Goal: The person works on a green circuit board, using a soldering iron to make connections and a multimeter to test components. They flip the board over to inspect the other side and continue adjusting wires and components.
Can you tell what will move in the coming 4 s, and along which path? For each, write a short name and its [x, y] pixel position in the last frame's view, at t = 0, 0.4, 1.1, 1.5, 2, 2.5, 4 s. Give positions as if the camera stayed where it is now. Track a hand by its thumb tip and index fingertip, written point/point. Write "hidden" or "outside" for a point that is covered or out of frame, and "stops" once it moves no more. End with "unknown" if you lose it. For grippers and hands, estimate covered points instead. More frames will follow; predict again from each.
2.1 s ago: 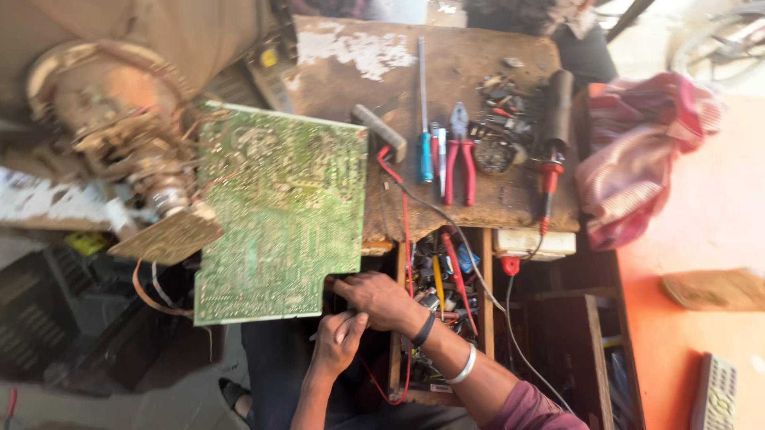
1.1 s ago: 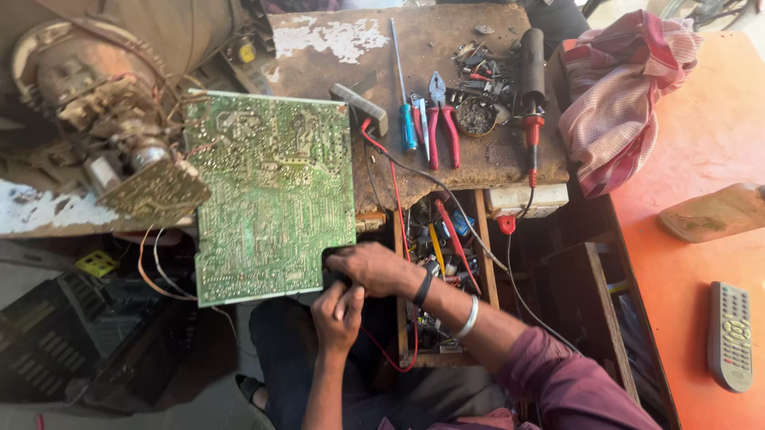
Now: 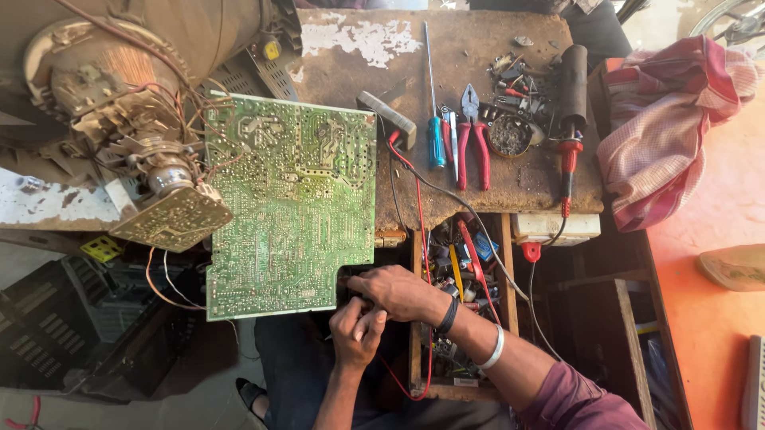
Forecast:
left hand: [385, 311]/[370, 311] [385, 313]/[374, 311] [384, 314]/[375, 313] [384, 311]/[376, 308] [386, 313]/[372, 309] [387, 313]/[371, 310] [384, 316]/[377, 294]
right hand: [369, 307]/[350, 283] [368, 310]/[349, 283] [363, 312]/[351, 284] [362, 316]/[351, 284] [359, 323]/[360, 291] [364, 318]/[357, 290] [363, 311]/[351, 281]

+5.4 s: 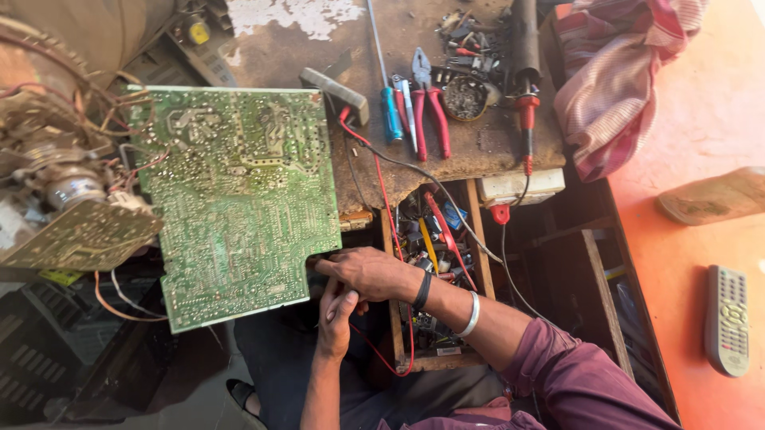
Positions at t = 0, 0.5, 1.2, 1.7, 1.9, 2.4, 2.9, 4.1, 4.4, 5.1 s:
left hand: [353, 294]/[357, 269] [359, 303]/[361, 282] [358, 303]/[355, 275] [355, 303]/[356, 280] [355, 304]/[356, 279] [356, 304]/[351, 276] [355, 306]/[349, 278] [355, 306]/[351, 285] [355, 305]/[348, 279] [352, 300]/[343, 274]
right hand: [347, 298]/[325, 270] [350, 318]/[331, 281] [341, 307]/[323, 279] [340, 322]/[320, 278] [335, 321]/[316, 274] [337, 317]/[317, 275] [336, 315]/[319, 278] [340, 306]/[319, 278] [339, 304]/[318, 276] [337, 300]/[314, 269]

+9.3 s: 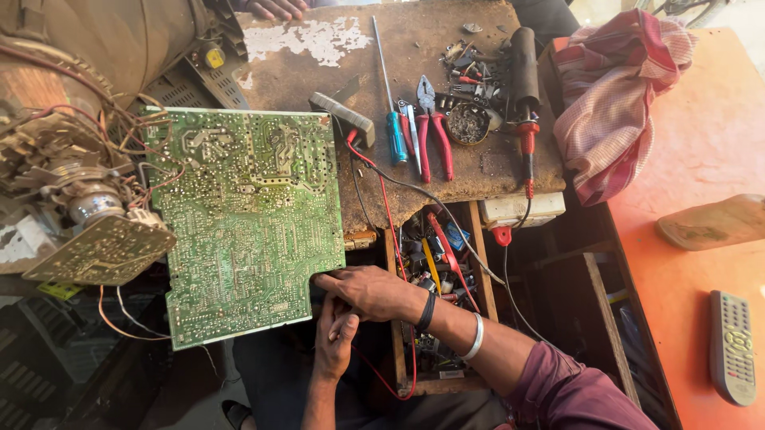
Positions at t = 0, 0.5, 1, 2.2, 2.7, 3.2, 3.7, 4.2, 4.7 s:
left hand: [354, 318]/[342, 282] [355, 314]/[344, 279] [357, 324]/[349, 288] [358, 331]/[352, 304] [359, 330]/[347, 300] [356, 324]/[342, 292] [357, 313]/[349, 286] [356, 312]/[343, 282] [357, 309]/[344, 280]
right hand: [341, 320]/[318, 281] [341, 319]/[317, 278] [344, 325]/[327, 295] [345, 333]/[323, 288] [351, 326]/[325, 285] [337, 327]/[325, 296] [343, 316]/[316, 277] [347, 304]/[323, 273] [346, 309]/[320, 270]

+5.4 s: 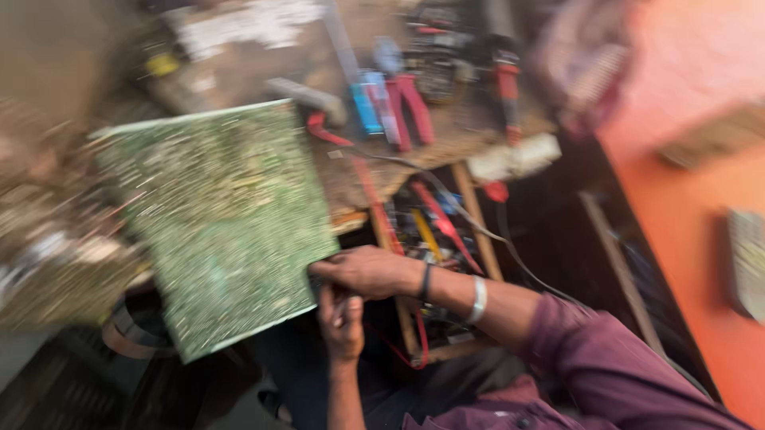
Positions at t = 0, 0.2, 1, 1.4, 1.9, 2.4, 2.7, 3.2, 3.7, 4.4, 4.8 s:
left hand: [352, 302]/[333, 272] [350, 305]/[333, 276] [335, 312]/[335, 274] [336, 314]/[341, 287] [339, 316]/[343, 285] [339, 313]/[346, 290] [340, 309]/[347, 281] [346, 303]/[352, 274] [345, 302]/[351, 277] [343, 303]/[346, 272] [340, 310]/[339, 278]
right hand: [340, 296]/[312, 269] [335, 307]/[306, 277] [347, 310]/[306, 282] [344, 316]/[307, 289] [348, 320]/[298, 283] [351, 317]/[302, 282] [345, 311]/[306, 283] [346, 303]/[303, 268] [345, 302]/[306, 269] [345, 302]/[301, 269] [346, 312]/[304, 280]

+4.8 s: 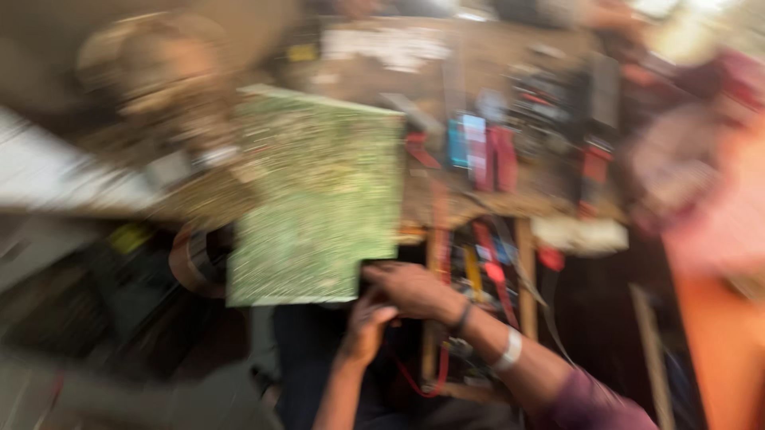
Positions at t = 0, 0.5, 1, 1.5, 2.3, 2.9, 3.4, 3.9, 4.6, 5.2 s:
green circuit board: [314, 201] [314, 201] [314, 201] [314, 201] [314, 201] [335, 203] [334, 203] [325, 212] [315, 199] [306, 199]
left hand: [389, 311]/[396, 283] [385, 307]/[394, 287] [394, 303]/[402, 286] [395, 307]/[402, 288] [401, 304]/[409, 283] [371, 292]/[385, 280] [356, 295]/[379, 289] [366, 296]/[375, 307] [359, 290]/[361, 280] [360, 281]/[365, 281]
right hand: [392, 316]/[366, 272] [388, 300]/[362, 268] [396, 305]/[373, 280] [401, 308]/[370, 279] [395, 303]/[385, 284] [377, 314]/[374, 274] [375, 320]/[378, 278] [363, 323]/[369, 282] [358, 320]/[363, 283] [354, 299]/[362, 276]

